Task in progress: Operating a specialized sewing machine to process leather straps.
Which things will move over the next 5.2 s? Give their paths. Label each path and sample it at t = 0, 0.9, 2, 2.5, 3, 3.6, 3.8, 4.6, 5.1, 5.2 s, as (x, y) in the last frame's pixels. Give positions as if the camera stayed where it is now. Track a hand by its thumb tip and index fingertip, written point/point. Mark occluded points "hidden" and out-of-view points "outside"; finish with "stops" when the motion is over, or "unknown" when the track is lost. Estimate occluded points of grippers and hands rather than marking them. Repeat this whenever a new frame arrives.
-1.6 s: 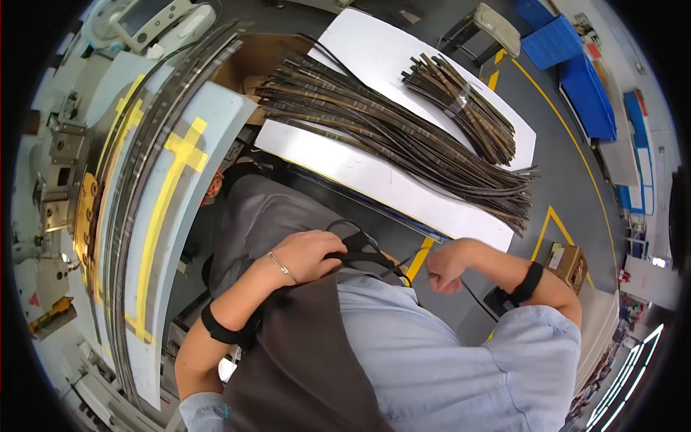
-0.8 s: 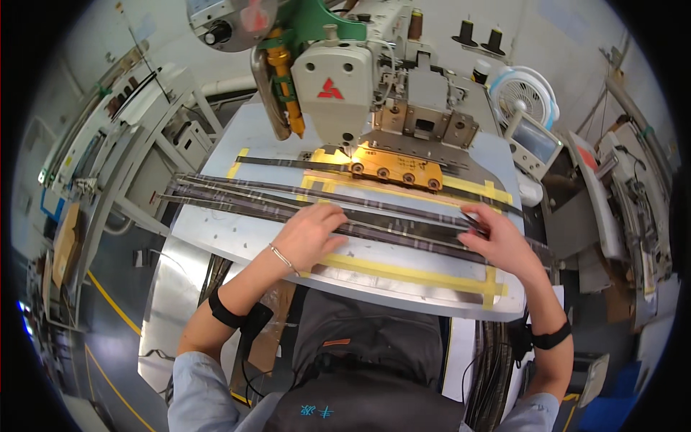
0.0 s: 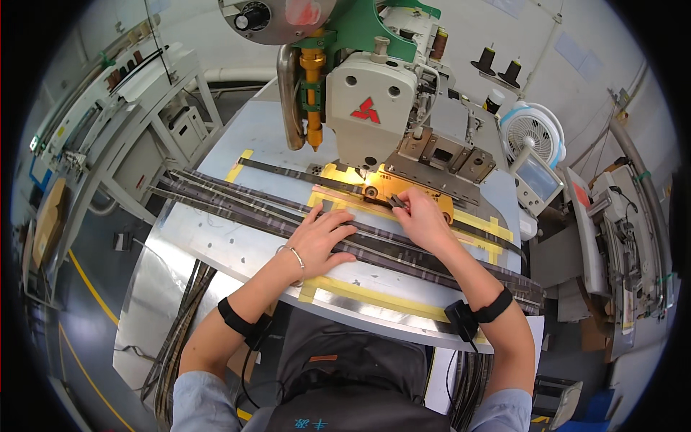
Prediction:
dark patterned leather strap: (376, 202) (394, 228) (355, 278) (341, 284) (338, 270) stops
dark patterned leather strap: hidden hidden hidden (353, 225) (364, 199) (364, 192) (366, 193) (380, 201) stops
small metal thread snips: (396, 202) hidden (400, 248) hidden hidden hidden hidden hidden hidden hidden
left hand: (351, 259)/(353, 230) (409, 262)/(407, 265) (342, 267)/(343, 280) (307, 259)/(299, 281) (277, 194)/(265, 170) (282, 188)/(260, 166) (283, 187)/(260, 165) (278, 191)/(258, 166) (276, 191)/(254, 166) (297, 201)/(284, 163)
right hand: (400, 207)/(405, 200) (471, 273)/(471, 263) (401, 256)/(405, 247) (448, 253)/(454, 242) (494, 252)/(497, 239) (497, 242)/(492, 228) (497, 242)/(493, 229) (397, 247)/(394, 209) stops

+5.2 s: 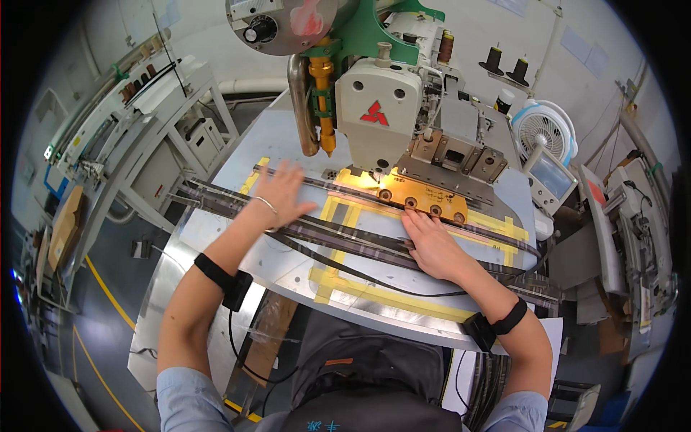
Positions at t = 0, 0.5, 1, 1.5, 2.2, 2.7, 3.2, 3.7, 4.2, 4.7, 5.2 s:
dark patterned leather strap: (362, 276) (362, 276) (362, 276) (411, 275) hidden hidden hidden (331, 231) (316, 235) (334, 237) (341, 238)
dark patterned leather strap: (394, 204) (407, 208) (400, 215) (350, 190) stops
small metal thread snips: hidden hidden hidden hidden hidden hidden hidden hidden (439, 260) (447, 258) (459, 255)
left hand: (312, 205)/(299, 169) (365, 232)/(368, 198) (368, 229)/(368, 199) (374, 267)/(367, 246) (358, 229)/(347, 206) (356, 227)/(344, 204) (352, 234)/(337, 203) (331, 244)/(337, 253) (233, 210)/(266, 218) (240, 208)/(270, 219) (270, 233)/(277, 223)
right hand: (412, 248)/(407, 215) (436, 255)/(432, 225) (490, 255)/(484, 233) (434, 262)/(430, 236) unknown

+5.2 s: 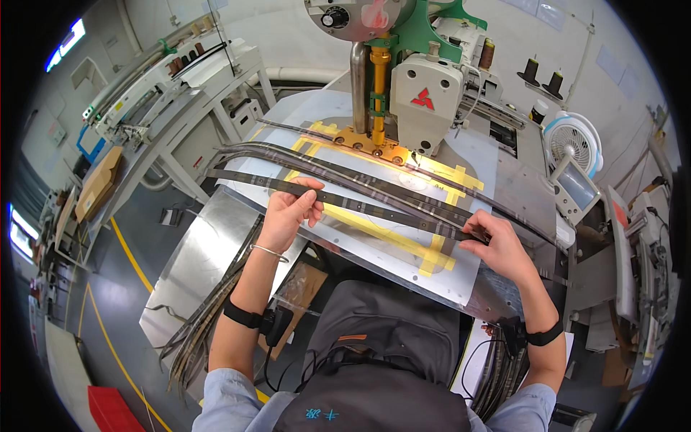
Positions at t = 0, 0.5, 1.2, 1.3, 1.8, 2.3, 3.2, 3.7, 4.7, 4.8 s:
dark patterned leather strap: (373, 211) (365, 204) (335, 238) (304, 248) (96, 238) (213, 287) hidden hidden hidden hidden
bunch of dark leather straps: (373, 187) (373, 187) (366, 187) (370, 190) (368, 186) (374, 184) (390, 201) (386, 198) (393, 191) (391, 191)
small metal thread snips: (477, 234) (479, 238) (453, 223) hidden hidden hidden (422, 171) (429, 176) (474, 218) (474, 218)
left hand: (312, 192)/(319, 185) (330, 201)/(333, 189) (269, 214)/(284, 222) (205, 214)/(224, 218) unknown
right hand: (462, 248)/(473, 231) (467, 250)/(478, 235) (443, 232)/(445, 220) (440, 228)/(439, 212) (443, 226)/(440, 205) (464, 230)/(459, 210) (417, 173)/(426, 171) (424, 183)/(430, 181) (466, 232)/(469, 211) (467, 232)/(469, 212)

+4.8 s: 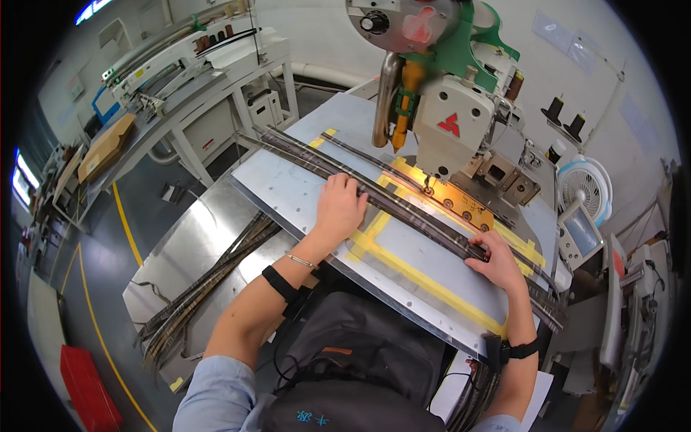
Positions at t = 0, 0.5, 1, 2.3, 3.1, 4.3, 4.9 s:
bunch of dark leather straps: (399, 210) (407, 213) (408, 214) (422, 220) (426, 220) (420, 211) (436, 222)
small metal thread snips: (479, 251) (479, 251) (479, 251) (484, 255) (484, 256) (489, 252) (466, 230)
left hand: (366, 197)/(358, 186) (364, 201)/(360, 191) (373, 211)/(374, 199) (391, 224)/(399, 213) (396, 219)/(400, 198) (394, 218)/(397, 198) (392, 215)/(394, 194)
right hand: (470, 264)/(475, 244) (472, 260)/(475, 245) (473, 259)/(475, 244) (480, 262)/(478, 246) (477, 262)/(478, 247) (481, 257)/(487, 248) (461, 243)/(469, 226)

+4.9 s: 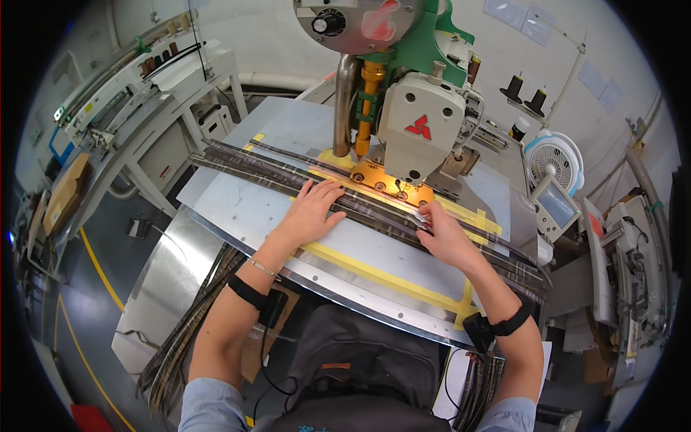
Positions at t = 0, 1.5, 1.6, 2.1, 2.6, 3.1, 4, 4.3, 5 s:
dark patterned leather strap: (383, 193) (383, 193) (383, 193) (383, 193) (383, 193) (383, 193) (396, 207) (398, 245) (366, 274)
small metal thread snips: (420, 217) (456, 227) (458, 228) (444, 227) (443, 228) (415, 213) (488, 243) (466, 248) (396, 261)
left hand: (341, 214)/(340, 192) (331, 208)/(333, 188) (330, 208)/(333, 188) (325, 207)/(328, 188) (323, 206)/(328, 188) (345, 227)/(350, 204) (365, 240)/(365, 211) (390, 238)/(394, 245) (336, 241)/(336, 254)
right hand: (417, 231)/(423, 212) (452, 238)/(453, 225) (456, 238)/(457, 226) (445, 238)/(446, 225) (442, 239)/(443, 225) (415, 222)/(420, 212) (484, 249)/(488, 245) (476, 314)/(475, 303) (400, 275)/(391, 263)

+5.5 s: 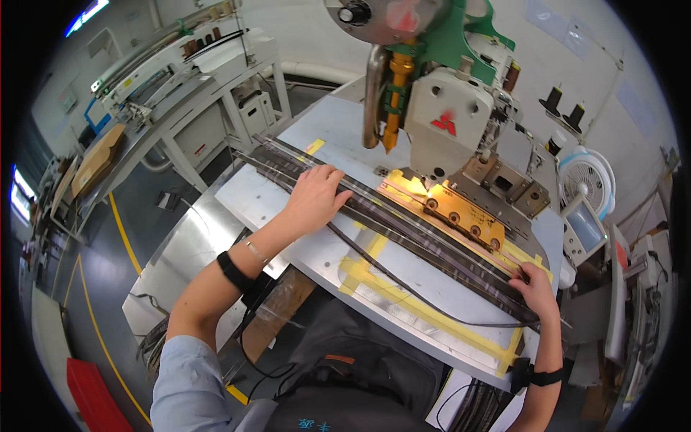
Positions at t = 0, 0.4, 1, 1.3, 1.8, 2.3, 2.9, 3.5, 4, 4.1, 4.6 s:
dark patterned leather strap: (402, 284) (402, 284) (402, 284) (402, 284) (402, 284) (402, 284) (402, 284) (422, 291) (459, 304) (446, 298) (446, 295)
dark patterned leather strap: (416, 221) (421, 212) (437, 210) (436, 212) (442, 219) (440, 218) (448, 225) (454, 224) stops
small metal thread snips: hidden hidden hidden hidden hidden hidden hidden (475, 318) (541, 345) (550, 345) (554, 337)
left hand: (347, 191)/(339, 176) (344, 180)/(330, 158) (352, 186)/(339, 161) (349, 187)/(339, 162) (344, 186)/(335, 160) (403, 242)/(411, 201) (411, 243)/(420, 208) (406, 260)/(407, 244) (402, 275)/(424, 284) (398, 283)/(423, 292) (394, 288)/(421, 293)
right hand: (512, 286)/(520, 280) (533, 289)/(536, 278) (550, 290)/(552, 281) (539, 286)/(534, 269) (458, 269)/(464, 235) (457, 268)/(461, 237) (519, 294)/(517, 274) (480, 323)/(473, 312) (527, 343)/(526, 343) (536, 343)/(535, 343) (542, 335)/(541, 335)

